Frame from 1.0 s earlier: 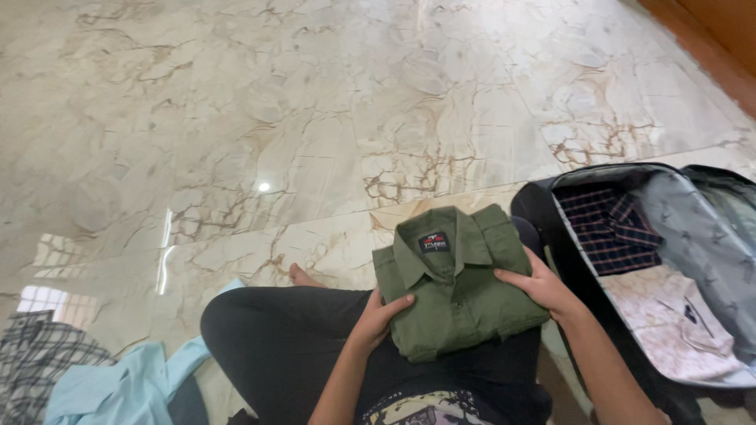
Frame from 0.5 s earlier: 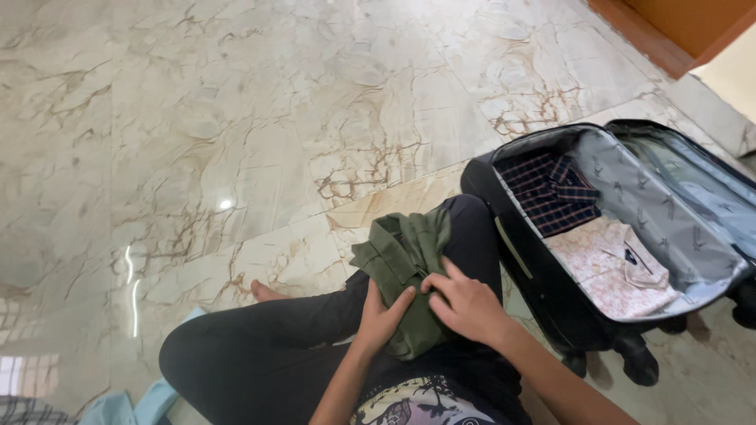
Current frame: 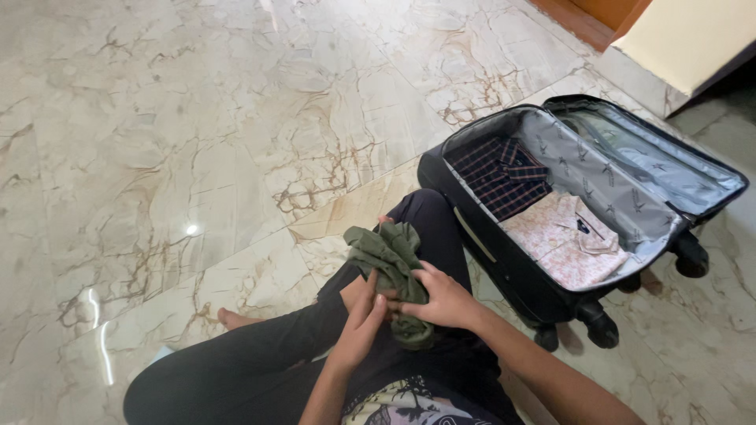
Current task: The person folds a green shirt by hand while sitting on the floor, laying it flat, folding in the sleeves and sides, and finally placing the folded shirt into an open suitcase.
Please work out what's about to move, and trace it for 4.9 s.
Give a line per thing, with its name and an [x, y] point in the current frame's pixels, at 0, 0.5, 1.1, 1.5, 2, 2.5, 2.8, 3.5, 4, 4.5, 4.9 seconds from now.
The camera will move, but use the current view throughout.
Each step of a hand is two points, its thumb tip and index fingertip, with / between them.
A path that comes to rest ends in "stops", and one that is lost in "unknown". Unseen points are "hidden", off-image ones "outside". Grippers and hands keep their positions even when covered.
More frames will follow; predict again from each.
green collared shirt: [393, 274] [420, 266] [610, 189] [574, 231] [575, 234] [569, 232] [567, 231] [563, 236] stops
left hand: [379, 298]/[376, 272] [337, 299]/[334, 287] [351, 306]/[339, 291] stops
right hand: [401, 309]/[406, 275] [440, 261]/[434, 266] [608, 198]/[624, 200] [588, 215]/[615, 242] [587, 250]/[615, 234] [574, 294]/[589, 277] [582, 277]/[588, 271] [577, 230]/[576, 210] [585, 233]/[560, 205] [580, 233]/[571, 226] [573, 230]/[577, 225]

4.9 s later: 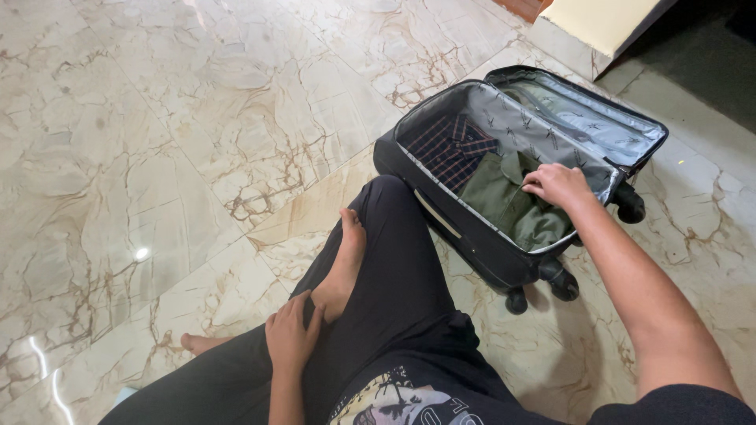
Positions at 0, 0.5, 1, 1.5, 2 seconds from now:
left hand: [321, 307]/[306, 293] [509, 421]/[541, 418] [617, 341]/[630, 325] [650, 420]/[680, 408] [617, 405]/[654, 370]
right hand: [524, 192]/[527, 186] [518, 207]/[524, 193] [517, 201]/[515, 186] [507, 210]/[513, 190] [499, 202]/[508, 190]

